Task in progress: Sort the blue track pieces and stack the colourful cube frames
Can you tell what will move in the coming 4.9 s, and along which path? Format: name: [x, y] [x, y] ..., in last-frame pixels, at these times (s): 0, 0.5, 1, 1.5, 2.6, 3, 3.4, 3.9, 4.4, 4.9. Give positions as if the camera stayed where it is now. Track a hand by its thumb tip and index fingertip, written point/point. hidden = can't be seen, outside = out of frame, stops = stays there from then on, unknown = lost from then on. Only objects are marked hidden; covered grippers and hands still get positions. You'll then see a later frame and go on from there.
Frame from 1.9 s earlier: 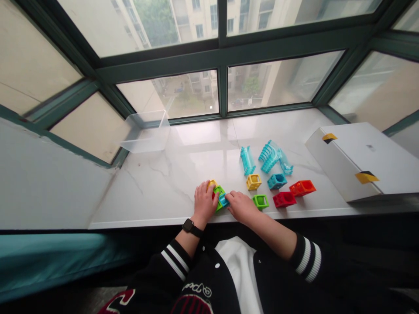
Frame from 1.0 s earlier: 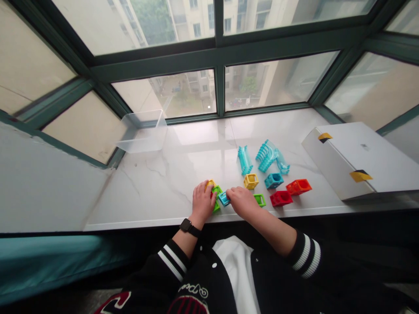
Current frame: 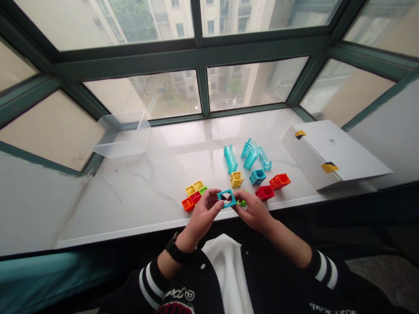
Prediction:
blue cube frame: [227, 199] [227, 199] [232, 198] [248, 189] [264, 172] stops
left hand: [223, 201]/[221, 193] [224, 201]/[222, 193] [229, 199]/[227, 192] [248, 193]/[243, 182] [259, 180]/[252, 172] [258, 179]/[252, 174] [257, 179]/[252, 174] [257, 178]/[252, 174] [246, 166]/[245, 163] [187, 191]/[189, 187]
right hand: [232, 203]/[232, 202] [233, 203]/[230, 190] [232, 205]/[232, 188] [247, 195]/[250, 178] [264, 175]/[267, 162] [260, 175]/[260, 162] [259, 175]/[260, 162] [259, 175]/[260, 163] [258, 175]/[260, 163] [257, 176]/[263, 161]

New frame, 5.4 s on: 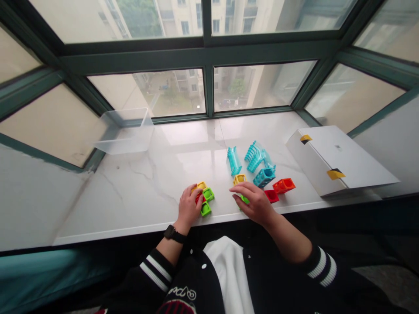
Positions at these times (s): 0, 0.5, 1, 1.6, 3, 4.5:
green cube frame: [208, 194] [208, 194] [212, 197] [219, 189] [228, 195] [236, 198]
left hand: [201, 195]/[203, 191] [204, 197]/[205, 191] [209, 202]/[206, 191] [207, 199]/[206, 191] [222, 198]/[221, 199] [225, 205]/[224, 191]
right hand: [236, 195]/[229, 191] [214, 209]/[211, 199] [215, 211]/[214, 201] [223, 205]/[222, 194] [234, 212]/[231, 201] [240, 206]/[242, 193]

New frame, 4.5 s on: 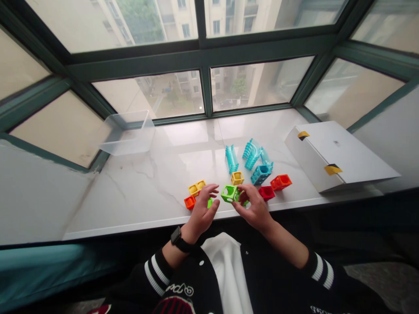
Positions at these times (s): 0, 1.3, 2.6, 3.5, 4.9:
green cube frame: [230, 194] [245, 192] stops
left hand: [220, 200]/[219, 187] [242, 202]/[242, 189] [240, 202]/[243, 191] [240, 203]/[241, 193] [201, 188]/[201, 182]
right hand: [234, 201]/[236, 189] [251, 199]/[247, 183] [251, 199]/[246, 184] [250, 199]/[245, 185] [240, 195]/[234, 189]

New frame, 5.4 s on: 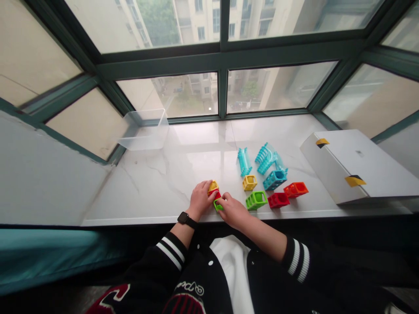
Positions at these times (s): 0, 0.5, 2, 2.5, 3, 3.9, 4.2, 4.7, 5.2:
yellow cube frame: [213, 186] [212, 186] [211, 199] [212, 200] [220, 194] [243, 191] [247, 197] [250, 192] [254, 182]
red cube frame: [217, 195] [218, 195] [221, 183] [214, 188] stops
left hand: [215, 191]/[214, 181] [214, 189]/[213, 182] [207, 195]/[209, 193] [209, 189]/[213, 186] [211, 193]/[214, 186] [238, 202]/[236, 185] [240, 199]/[241, 203] [242, 189]/[245, 192] [247, 179]/[250, 180]
right hand: [220, 210]/[218, 205] [221, 208]/[224, 200] [210, 205]/[211, 194] [212, 206]/[211, 197] [221, 204]/[222, 190] [247, 199]/[247, 182] [254, 205]/[252, 188] [258, 200]/[256, 181] [258, 190]/[253, 175]

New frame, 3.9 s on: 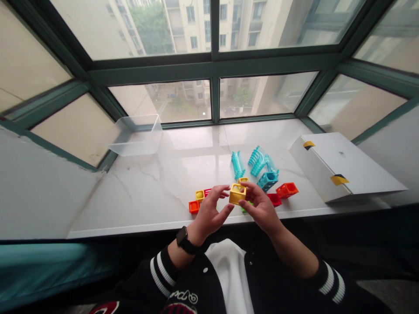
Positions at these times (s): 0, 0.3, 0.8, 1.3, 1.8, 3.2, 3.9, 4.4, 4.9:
yellow cube frame: [237, 194] [240, 200] [242, 194] [245, 185] [248, 179] stops
left hand: [232, 205]/[230, 188] [234, 201]/[236, 205] [236, 192]/[239, 195] [241, 181]/[243, 183] [236, 180]/[239, 177] [242, 190]/[243, 182] [242, 190]/[243, 182] [242, 191]/[242, 181] [200, 190]/[202, 185]
right hand: [240, 201]/[241, 185] [248, 207]/[246, 190] [252, 201]/[249, 183] [251, 191]/[246, 178] [252, 183]/[247, 172] stops

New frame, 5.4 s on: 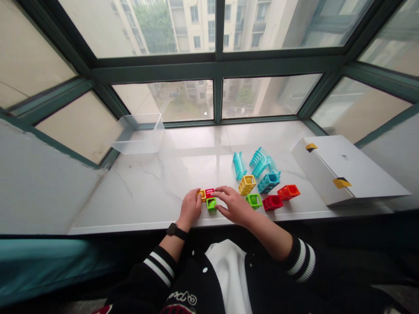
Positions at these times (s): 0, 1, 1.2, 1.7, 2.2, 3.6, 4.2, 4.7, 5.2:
yellow cube frame: [202, 194] [207, 195] [202, 194] [204, 190] [200, 187] [225, 190] [249, 179] [259, 175] [251, 176]
left hand: [200, 194]/[202, 190] [206, 201]/[207, 191] [199, 196]/[200, 190] [202, 195]/[199, 187] [198, 191]/[196, 184] [224, 197]/[219, 184] [244, 188]/[243, 175] [247, 187]/[246, 175] [248, 187]/[248, 177]
right hand: [216, 206]/[210, 196] [217, 211]/[211, 199] [218, 211]/[213, 199] [212, 215]/[206, 199] [214, 214]/[204, 201] [229, 197]/[226, 178] [256, 183]/[252, 170] [263, 180]/[260, 167] [256, 180]/[252, 169]

